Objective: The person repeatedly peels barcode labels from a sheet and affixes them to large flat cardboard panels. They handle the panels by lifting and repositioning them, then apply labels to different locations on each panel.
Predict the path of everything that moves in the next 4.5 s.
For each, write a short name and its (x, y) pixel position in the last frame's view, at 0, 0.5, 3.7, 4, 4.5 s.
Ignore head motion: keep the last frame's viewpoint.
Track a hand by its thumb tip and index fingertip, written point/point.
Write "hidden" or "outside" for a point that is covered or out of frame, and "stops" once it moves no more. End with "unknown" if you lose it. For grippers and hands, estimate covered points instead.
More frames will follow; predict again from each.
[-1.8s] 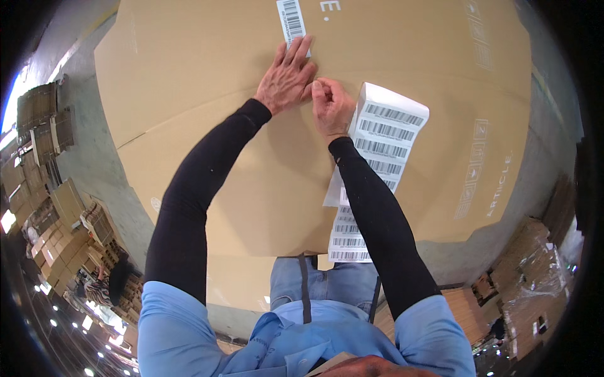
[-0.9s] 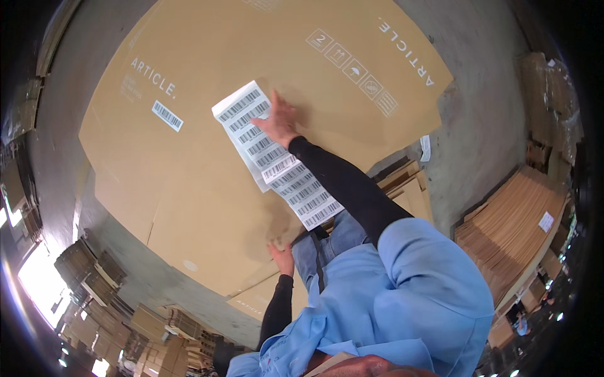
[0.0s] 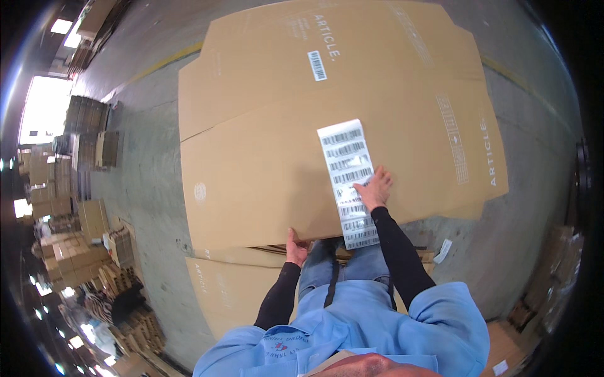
large flat cardboard panel: (335, 113) (323, 128) (101, 290) (296, 376) (339, 313)
sheet of barcode labels: (349, 181) (368, 171) (264, 240) (343, 286) (415, 218)
right hand: (356, 186)/(382, 167) (389, 196)/(407, 179) (182, 284)/(187, 288) (295, 329)/(292, 335) (379, 233)/(380, 235)

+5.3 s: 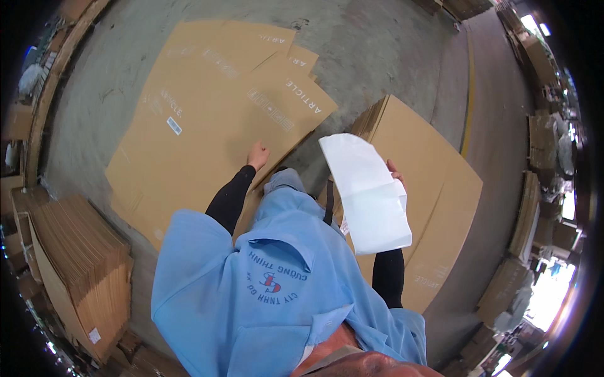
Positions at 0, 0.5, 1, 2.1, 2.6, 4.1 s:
large flat cardboard panel: (212, 127) (349, 176) stops
sheet of barcode labels: (368, 193) (367, 206) (358, 206) (429, 289) (426, 303) (403, 304)
left hand: (266, 150)/(262, 145) (261, 143)/(263, 134) (299, 67)/(297, 63) (448, 280)/(452, 275) (445, 290)/(461, 283) (453, 260)/(464, 258)
right hand: (395, 178)/(392, 175) (397, 190)/(394, 190) (392, 193)/(391, 191) (411, 335)/(412, 329) (386, 344)/(389, 339) (398, 336)/(403, 328)

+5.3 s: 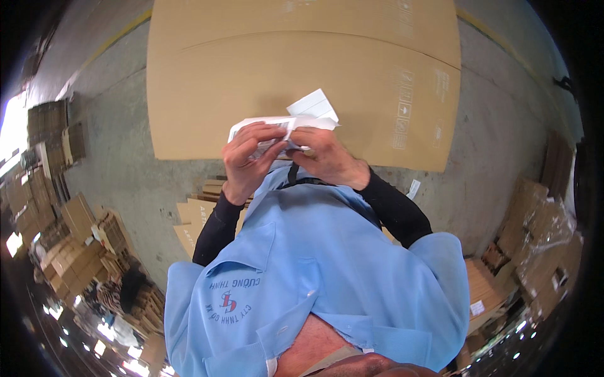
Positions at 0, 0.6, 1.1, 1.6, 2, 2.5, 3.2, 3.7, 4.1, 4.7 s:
sheet of barcode labels: (288, 127) (291, 129) (312, 121) (303, 115) stops
white barcode label: (269, 127) (236, 123) (139, 131) (247, 151) (256, 131) (255, 108) (278, 22) (282, 13) stops
left hand: (280, 141)/(278, 134) (230, 113)/(224, 121) (180, 124)/(173, 141) (288, 152)/(262, 164) (270, 157)/(240, 146) (248, 104)/(241, 103) (279, 15)/(277, 4) (279, 4)/outside (281, 2)/(278, 0) (284, 2)/outside
right hand: (293, 155)/(289, 145) (302, 149)/(292, 131) (333, 117)/(335, 108) (303, 130)/(292, 151) (298, 139)/(297, 145) (301, 129)/(300, 134) (281, 44)/(277, 49) (281, 30)/(278, 37) stops

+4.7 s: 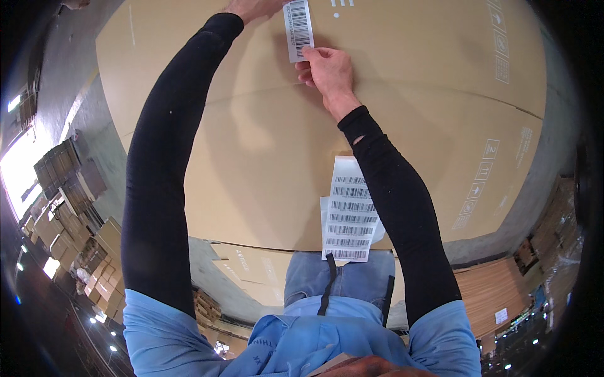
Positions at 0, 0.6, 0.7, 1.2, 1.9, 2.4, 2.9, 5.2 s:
sheet of barcode labels: (351, 209) (351, 209) (351, 209) (351, 209) (351, 209) (351, 209) (351, 209) (371, 352)
white barcode label: (299, 29) (300, 31) (301, 31) (301, 31) (301, 30) (317, 26) stops
left hand: outside (297, 24)/(299, 5) (299, 36)/(304, 17) (298, 43)/(290, 27) (306, 49)/(298, 32) (312, 104)/(304, 80) (333, 5)/outside (370, 345)/(353, 357)
right hand: (305, 49)/(300, 58) (308, 48)/(304, 55) (308, 48)/(303, 55) (308, 49)/(303, 57) (305, 66)/(303, 75) (431, 85)/(440, 73) (426, 88)/(434, 75) (387, 333)/(385, 327)

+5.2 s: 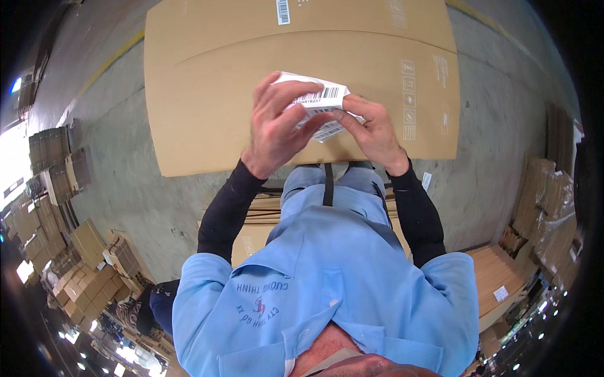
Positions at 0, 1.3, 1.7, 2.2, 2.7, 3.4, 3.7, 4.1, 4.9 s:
sheet of barcode labels: (321, 106) (349, 120) (355, 119) (350, 122) (335, 99) (329, 103) stops
white barcode label: hidden hidden hidden (338, 104) (274, 71) (356, 87) (379, 98) (420, 125) (430, 123)
left hand: (319, 110)/(304, 104) (364, 104)/(360, 100) (361, 104)/(358, 97) (344, 98)/(341, 97) (250, 67)/(244, 79) (364, 93)/(355, 107) (385, 132)/(372, 124) (394, 116)/(388, 102) (430, 105)/(426, 99)
right hand: (336, 116)/(332, 110) (366, 112)/(369, 110) (361, 111)/(361, 106) (358, 115)/(357, 110) (343, 105)/(353, 108) (373, 82)/(359, 93) (394, 108)/(382, 108) (431, 136)/(420, 133) (431, 135)/(426, 139)

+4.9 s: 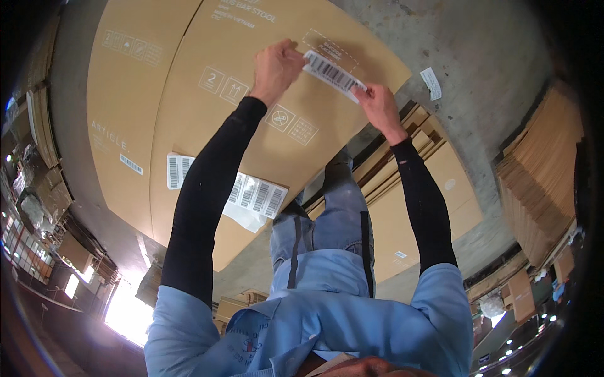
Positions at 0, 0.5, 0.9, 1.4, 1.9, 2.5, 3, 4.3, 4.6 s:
large flat cardboard panel: (208, 104) (208, 104) (208, 104) (208, 104) (208, 104) (208, 104) (208, 104) (208, 104) (217, 126)
sheet of barcode labels: (231, 190) (231, 190) (231, 190) (231, 190) (231, 190) (231, 190) (231, 190) (231, 190) (215, 176)
white barcode label: (334, 75) (333, 51) (333, 51) (333, 49) (333, 49) (333, 49) (333, 48) (313, 37) (313, 37)
left hand: (305, 58)/(292, 60) (305, 38)/(296, 38) (303, 38)/(296, 34) (304, 35)/(296, 31) (303, 35)/(295, 29) (304, 39)/(284, 35) (305, 35)/(289, 28) (350, 153)/(340, 135) (228, 187)/(213, 203)
right hand: (353, 89)/(357, 94) (346, 67)/(352, 73) (347, 67)/(354, 73) (349, 66)/(355, 74) (348, 66)/(354, 74) (347, 67)/(357, 76) (351, 71)/(371, 83) (399, 57)/(394, 65) (371, 100)/(377, 100)

